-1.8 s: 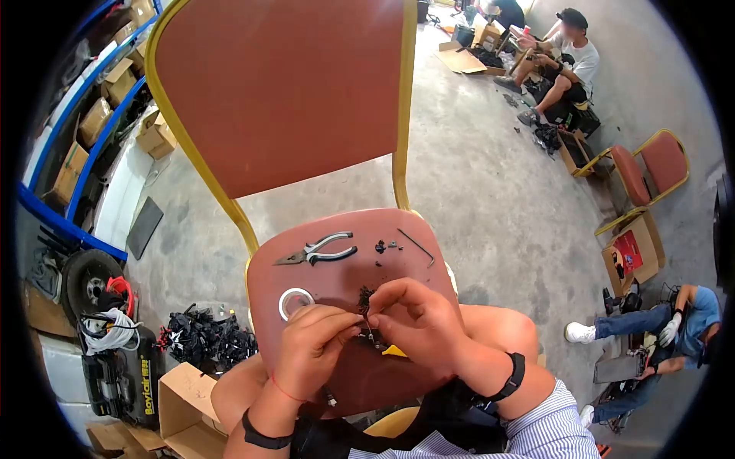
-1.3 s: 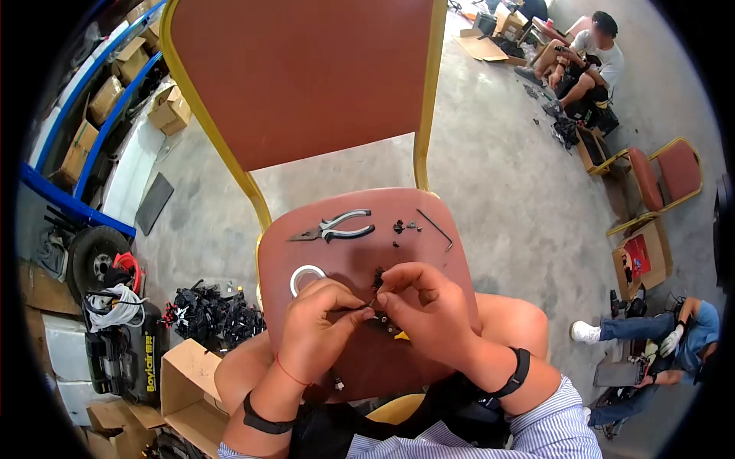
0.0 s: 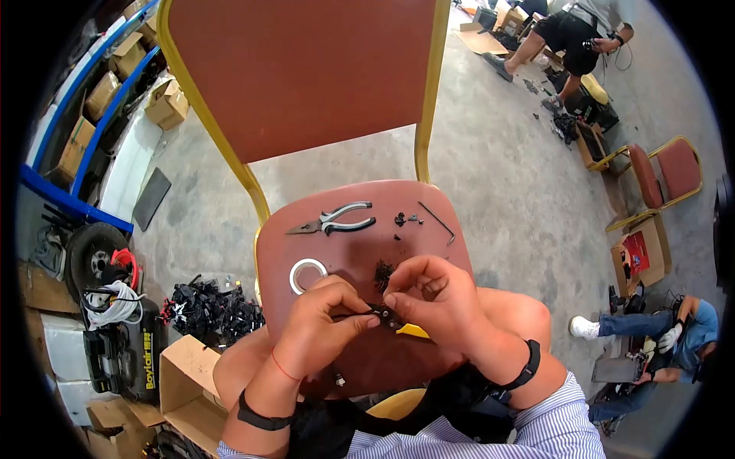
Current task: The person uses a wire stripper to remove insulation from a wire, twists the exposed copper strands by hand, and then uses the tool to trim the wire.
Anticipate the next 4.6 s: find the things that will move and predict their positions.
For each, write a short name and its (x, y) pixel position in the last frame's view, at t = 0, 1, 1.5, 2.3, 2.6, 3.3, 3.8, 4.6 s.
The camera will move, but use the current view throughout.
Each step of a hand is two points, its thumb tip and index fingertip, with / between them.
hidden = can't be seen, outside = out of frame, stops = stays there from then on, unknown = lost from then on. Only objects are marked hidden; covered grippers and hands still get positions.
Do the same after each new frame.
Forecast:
short black cable: (358, 313) (363, 305) (353, 307) (375, 303) (377, 309) (389, 324) (371, 292) (373, 301)
left hand: (376, 325)/(362, 313) (377, 313)/(379, 303) (371, 313)/(364, 305) (374, 309)/(377, 301) (371, 315)/(378, 306) (376, 326)/(388, 319) (371, 302)/(376, 293) (360, 306)/(361, 300)
right hand: (387, 299)/(390, 282) (402, 289)/(401, 267) (401, 286)/(404, 266) (405, 280)/(403, 263) (401, 285)/(398, 268) (405, 266)/(400, 256) (387, 305)/(387, 279) (393, 301)/(396, 296)

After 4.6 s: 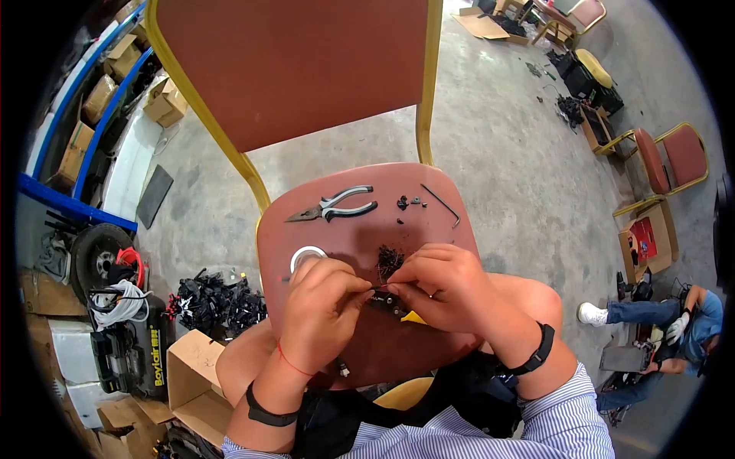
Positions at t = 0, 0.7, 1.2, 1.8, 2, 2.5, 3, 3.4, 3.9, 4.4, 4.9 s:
short black cable: (374, 288) (381, 296) (379, 295) (366, 291) (371, 288) (368, 308) (372, 283) (357, 271) (292, 272) (320, 252) (314, 257)
left hand: (361, 293)/(362, 287) (377, 308)/(380, 293) (378, 304)/(378, 294) (374, 296)/(375, 283) (376, 297)/(375, 287) (375, 292)/(376, 284) (383, 294)/(387, 285) (368, 287)/(371, 278) (287, 282)/(289, 267) (320, 255)/(321, 249) (308, 264)/(306, 261)
right hand: (396, 287)/(398, 282) (399, 295)/(399, 287) (405, 293)/(411, 287) (397, 294)/(400, 288) (395, 290)/(394, 282) (389, 283)/(387, 276) (409, 270)/(390, 249) (408, 260)/(392, 239) (397, 303)/(400, 289) (355, 347)/(352, 331) (335, 359)/(326, 341)

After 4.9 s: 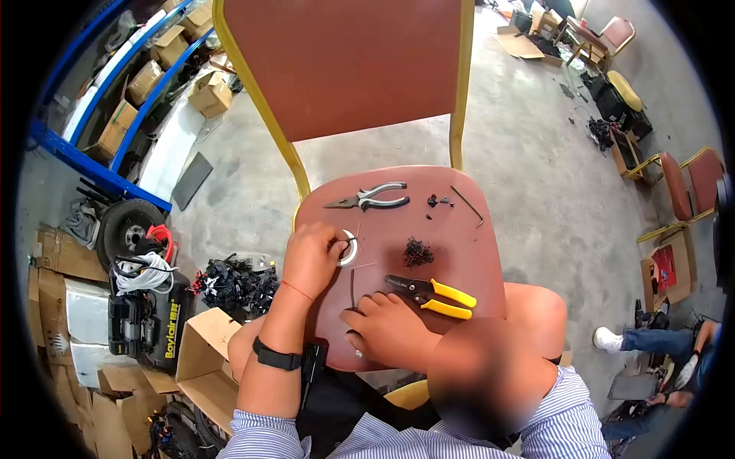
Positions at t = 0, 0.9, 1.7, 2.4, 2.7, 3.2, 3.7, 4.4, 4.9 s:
yellow-handled wire stripper: (431, 295) (431, 295) (431, 295) (431, 295) (421, 295) (431, 283) (410, 267) (415, 271) (415, 271)
black cable with white connector: (353, 298) (366, 285) (369, 266) (453, 181) (440, 179) (362, 224) hidden hidden hidden
short black cable: (347, 240) (333, 245) (328, 244) (353, 227) (343, 227) (321, 235) stops
left hand: (341, 246)/(339, 242) (326, 239)/(320, 238) (308, 249)/(307, 246) (383, 246)/(395, 253) (382, 250)/(389, 246) (354, 249)/(367, 242) (377, 253)/(377, 245) (391, 251)/(388, 244) (390, 252)/(387, 247)
right hand: (353, 337)/(348, 319) (361, 334)/(366, 325) (380, 318)/(380, 307) (403, 302)/(408, 283) (443, 301)/(447, 286) (429, 297)/(429, 283) (398, 293)/(387, 265) (400, 294)/(396, 251) (399, 294)/(398, 252)

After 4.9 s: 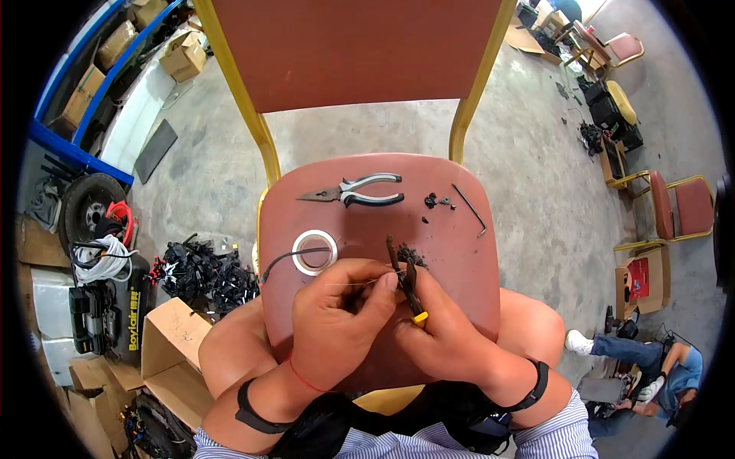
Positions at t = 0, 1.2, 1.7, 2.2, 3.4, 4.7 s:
short black cable: (292, 254) (290, 254) (290, 254) (289, 254) (296, 254) (310, 250)
left hand: (392, 282)/(386, 272) (389, 282)/(383, 274) (387, 283)/(381, 275) (385, 283)/(379, 272) (382, 284)/(380, 278) (354, 279)/(378, 253)
right hand: (394, 324)/(393, 270) (392, 322)/(394, 276) (393, 315)/(394, 281) (397, 315)/(399, 285) (410, 309)/(411, 282) (404, 312)/(391, 295)

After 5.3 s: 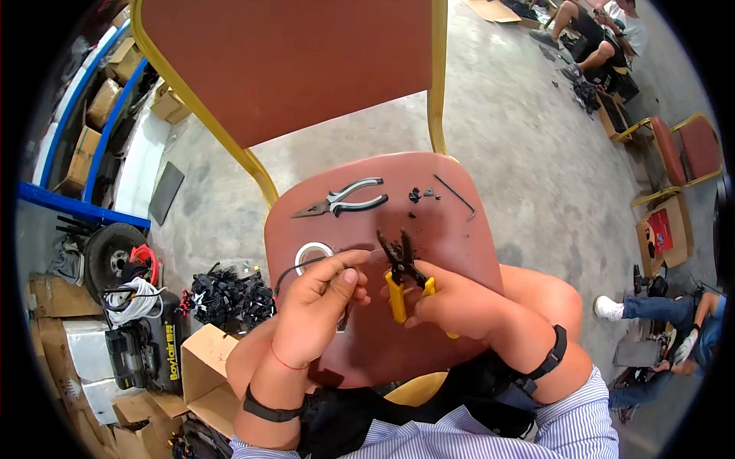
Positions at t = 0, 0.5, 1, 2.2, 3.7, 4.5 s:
left hand: (353, 273)/(366, 257) (361, 268)/(373, 261) (372, 277)/(373, 270) (366, 278)/(367, 271) (377, 295)/(377, 284) (352, 271)/(353, 263)
right hand: (415, 310)/(391, 282) (415, 305)/(397, 270) (407, 315)/(391, 268) (381, 310)/(395, 279) (380, 303)/(381, 304) (400, 301)/(399, 302)

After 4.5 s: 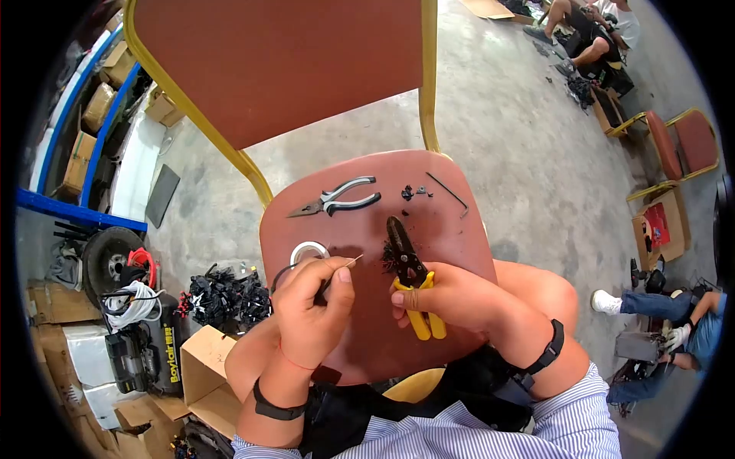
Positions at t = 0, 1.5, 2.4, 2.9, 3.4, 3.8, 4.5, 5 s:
yellow-handled wire stripper: (410, 277) (399, 308) (402, 317) stops
short black cable: (283, 272) (318, 291) (290, 270) (284, 269) (286, 268) (285, 269) (283, 270) (278, 272)
left hand: (344, 269)/(345, 261) (338, 271)/(339, 265) (363, 275)/(364, 262) (398, 288)/(398, 278) (386, 287)/(390, 285) (360, 267)/(369, 279) (366, 271)/(376, 280) (394, 298)/(388, 273)
right hand: (393, 297)/(393, 299) (403, 314)/(415, 297) (451, 272)/(453, 268) (409, 286)/(415, 277) (403, 297)/(404, 289) (458, 254)/(458, 250) (441, 271)/(442, 266) (399, 277)/(392, 278)

